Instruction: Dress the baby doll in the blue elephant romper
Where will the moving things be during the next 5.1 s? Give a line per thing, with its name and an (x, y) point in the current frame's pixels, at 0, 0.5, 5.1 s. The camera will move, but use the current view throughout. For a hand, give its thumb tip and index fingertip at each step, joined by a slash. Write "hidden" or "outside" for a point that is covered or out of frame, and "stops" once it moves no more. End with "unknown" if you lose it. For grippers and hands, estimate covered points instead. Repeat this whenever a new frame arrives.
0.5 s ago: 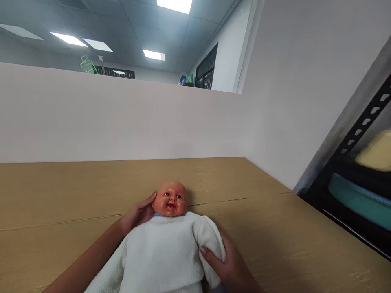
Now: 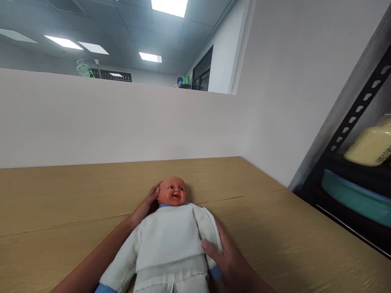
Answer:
right hand: (204, 243)/(204, 214) (200, 252)/(205, 217) unknown

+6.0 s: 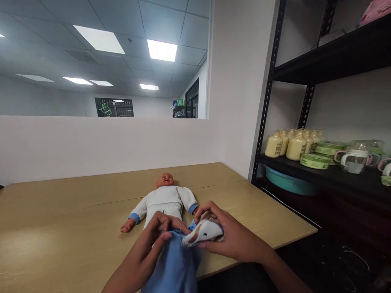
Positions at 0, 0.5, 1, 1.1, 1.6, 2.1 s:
blue elephant romper: (177, 260) (194, 248) (207, 250) (206, 248) (193, 245) (191, 250)
left hand: (172, 233)/(176, 236) (173, 224)/(172, 224) (191, 238)/(190, 215) (198, 246)/(195, 206) (176, 217)/(179, 212) (175, 237)/(178, 231)
right hand: (203, 251)/(197, 223) (209, 209)/(207, 209) (195, 199)/(196, 206) (195, 192)/(199, 203) (199, 227)/(194, 220) (195, 255)/(191, 238)

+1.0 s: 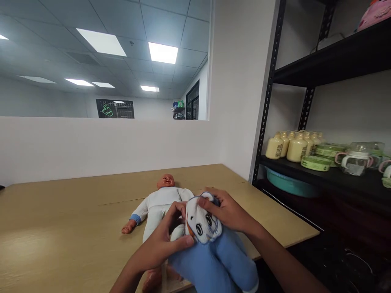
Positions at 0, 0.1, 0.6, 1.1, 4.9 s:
blue elephant romper: (209, 251) (209, 249) (195, 245) (193, 251) (153, 258)
left hand: (193, 238)/(192, 216) (200, 246)/(197, 207) (178, 218)/(180, 213) (177, 238)/(180, 232) unknown
right hand: (197, 200)/(198, 207) (197, 193)/(201, 204) (200, 228)/(195, 220) (197, 256)/(193, 239) (159, 281)/(157, 251)

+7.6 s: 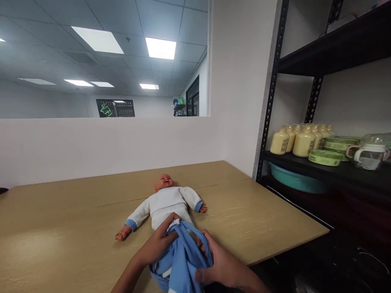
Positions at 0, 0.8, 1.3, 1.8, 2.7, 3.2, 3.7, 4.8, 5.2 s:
blue elephant romper: (182, 257) (179, 256) (179, 253) (186, 258) (186, 263) (183, 252) (177, 242) (175, 230) (169, 223)
left hand: (182, 231)/(183, 222) (180, 247)/(185, 223) (178, 236)/(179, 225) (185, 249)/(192, 236) (183, 255)/(190, 233) (177, 251)/(185, 231) (181, 241)/(179, 218) (164, 233)/(163, 232) (155, 212)/(157, 217)
right hand: (195, 277)/(190, 235) (191, 246)/(186, 231) (187, 254)/(186, 248) (192, 247)/(189, 238) (200, 263)/(196, 245) (202, 249)/(194, 236) (192, 230)/(187, 226) (179, 208)/(181, 210) (180, 206)/(182, 210)

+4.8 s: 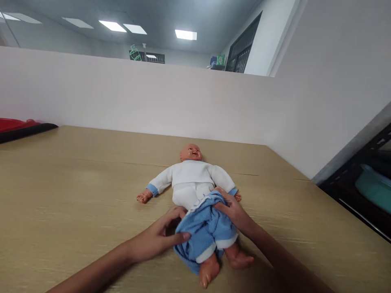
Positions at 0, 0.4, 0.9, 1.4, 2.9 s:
blue elephant romper: (205, 230) (195, 213) (193, 218) (192, 219) (199, 208)
left hand: (191, 234)/(188, 228) (180, 197)/(181, 200) (179, 197)/(178, 201) (174, 188)/(178, 208) (176, 187)/(178, 190)
right hand: (212, 200)/(212, 200) (212, 197)/(212, 199) (212, 190)/(210, 193) (207, 195)/(205, 197) (216, 188)/(215, 185)

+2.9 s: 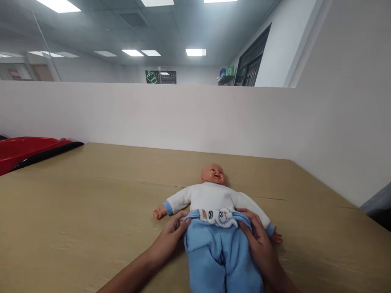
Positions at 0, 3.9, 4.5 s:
blue elephant romper: (220, 248) (208, 229) (202, 235)
left hand: (193, 221)/(195, 222) (179, 201)/(182, 205) (179, 202)/(176, 201)

